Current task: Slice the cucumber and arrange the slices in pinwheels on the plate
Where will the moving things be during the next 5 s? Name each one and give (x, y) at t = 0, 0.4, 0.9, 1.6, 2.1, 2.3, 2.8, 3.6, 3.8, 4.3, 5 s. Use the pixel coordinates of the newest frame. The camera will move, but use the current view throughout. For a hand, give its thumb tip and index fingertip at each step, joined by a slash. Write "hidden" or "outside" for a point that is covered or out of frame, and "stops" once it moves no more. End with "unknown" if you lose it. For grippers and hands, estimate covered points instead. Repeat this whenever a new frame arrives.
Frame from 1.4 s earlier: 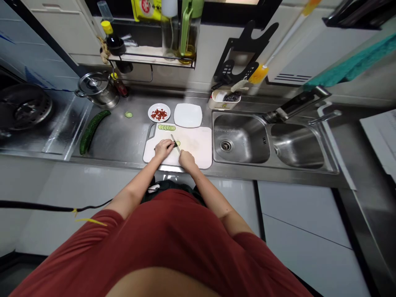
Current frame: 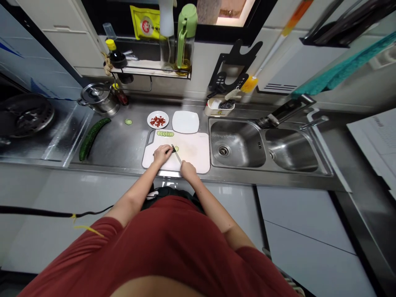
kitchen knife: (179, 158) (179, 158) (179, 158) (183, 164) (196, 156) stops
cucumber slice: (177, 148) (177, 148) (177, 148) (177, 148) (177, 148) (177, 148) (177, 148) (174, 134) stops
left hand: (172, 150)/(173, 150) (172, 150)/(173, 150) (172, 150)/(173, 150) (172, 150)/(173, 150) (172, 151)/(173, 148) (175, 151)/(175, 145) (176, 149)/(176, 148) (172, 134)/(173, 133) (173, 134)/(173, 133) (173, 135)/(173, 134) (167, 142)/(168, 140)
right hand: (184, 166)/(182, 166) (183, 166)/(182, 165) (184, 168)/(182, 166) (188, 175)/(188, 175) (199, 166)/(200, 163) stops

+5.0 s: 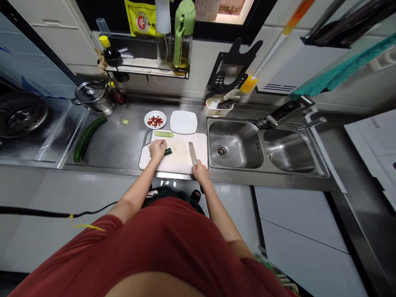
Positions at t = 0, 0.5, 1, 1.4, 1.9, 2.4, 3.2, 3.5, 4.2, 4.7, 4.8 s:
kitchen knife: (193, 155) (191, 155) (177, 154) (175, 154) (175, 155) stops
left hand: (165, 143)/(165, 141) (168, 151)/(168, 149) (170, 153)/(171, 150) stops
right hand: (196, 166)/(195, 165) (195, 166)/(194, 164) (182, 164)/(182, 162) (179, 163)/(179, 161) (180, 165)/(179, 164) (183, 169)/(182, 167) (181, 165)/(179, 164) stops

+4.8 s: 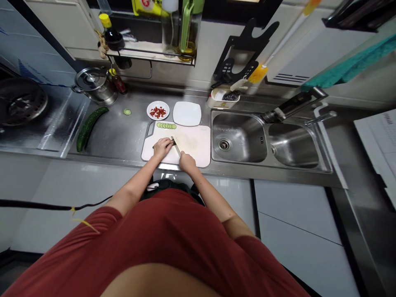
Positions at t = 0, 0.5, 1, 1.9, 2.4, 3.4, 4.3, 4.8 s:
kitchen knife: (178, 149) (176, 145) (178, 150) (174, 143) (177, 149) (175, 145) (181, 155) (191, 152)
left hand: (172, 143)/(173, 143) (172, 143)/(173, 143) (172, 143)/(173, 143) (172, 143)/(173, 143) (172, 143)/(173, 143) (172, 143)/(173, 143) (172, 143)/(173, 141) (172, 133)/(172, 132)
right hand: (183, 158)/(181, 157) (181, 155)/(178, 153) (183, 160)/(181, 159) (178, 152)/(177, 149) (182, 159)/(180, 156) (180, 155)/(179, 152) (187, 164)/(186, 162) (197, 157)/(196, 153)

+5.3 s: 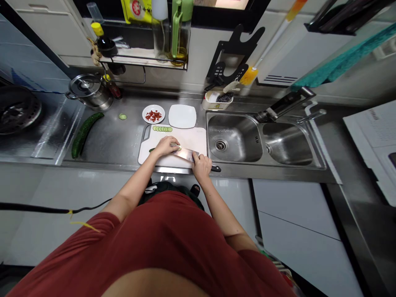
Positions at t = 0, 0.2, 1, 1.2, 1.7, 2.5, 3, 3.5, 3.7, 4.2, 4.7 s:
kitchen knife: (187, 156) (187, 156) (191, 157) (190, 157) (191, 152) (191, 147) stops
short cucumber piece: (159, 148) (159, 148) (159, 148) (159, 148) (159, 148) (149, 139) (136, 136) stops
cucumber slice: (179, 148) (177, 144) (172, 129) (173, 130) (173, 129) (173, 129) (173, 129) (173, 129) (173, 129) (173, 130) (169, 134)
left hand: (180, 148)/(179, 146) (176, 143)/(176, 142) (169, 130)/(171, 128) (170, 129)/(172, 129) (166, 133)/(166, 132) (155, 141)/(150, 136) (143, 136)/(137, 134) (156, 133)/(153, 129) (169, 133)/(169, 130) (171, 131)/(172, 129) unknown
right hand: (193, 161)/(193, 153) (194, 163)/(194, 154) (199, 166)/(198, 159) (198, 165)/(198, 159) (198, 160)/(197, 156) (198, 156)/(198, 153) (198, 156)/(198, 155) stops

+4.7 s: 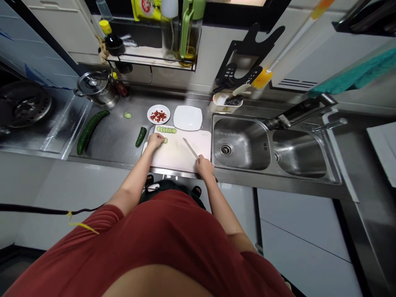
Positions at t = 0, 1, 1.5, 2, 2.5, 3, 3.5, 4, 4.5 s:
kitchen knife: (192, 150) (174, 151) stops
cucumber slice: (172, 135) (164, 142) stops
right hand: (198, 160)/(199, 160) (180, 158)/(181, 158) (180, 158)/(179, 159) (181, 160)/(178, 158) (181, 158)/(178, 157) (180, 158)/(177, 157) (180, 158)/(177, 158) (179, 159)/(177, 157) (181, 161)/(179, 160)

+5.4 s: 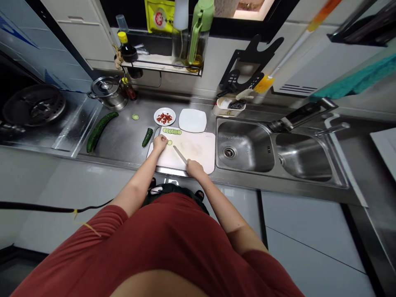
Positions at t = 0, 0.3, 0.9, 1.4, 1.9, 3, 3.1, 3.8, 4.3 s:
kitchen knife: (182, 157) (185, 155) (197, 153) (198, 153) (198, 153) (198, 153) (198, 153) (198, 152) (184, 155)
cucumber slice: (179, 133) (179, 133) (179, 133) (179, 133) (179, 132) (178, 139) (178, 140) (173, 145) (173, 145)
cucumber slice: (170, 143) (170, 143) (168, 139) (165, 136) hidden (164, 135) stops
left hand: (167, 140)/(166, 139) (169, 142)/(168, 139) (167, 139)/(166, 138) (161, 136)/(163, 135) (176, 135)/(176, 132) (176, 139)/(176, 137) (175, 140)/(176, 137) (170, 145)/(172, 144) (169, 144)/(168, 142)
right hand: (189, 165)/(188, 165) (190, 164)/(191, 163) (200, 162)/(201, 162) (201, 162)/(202, 162) (201, 162)/(201, 163) (201, 162)/(201, 162) (201, 162)/(201, 162) (201, 161)/(202, 162) (190, 163)/(191, 163)

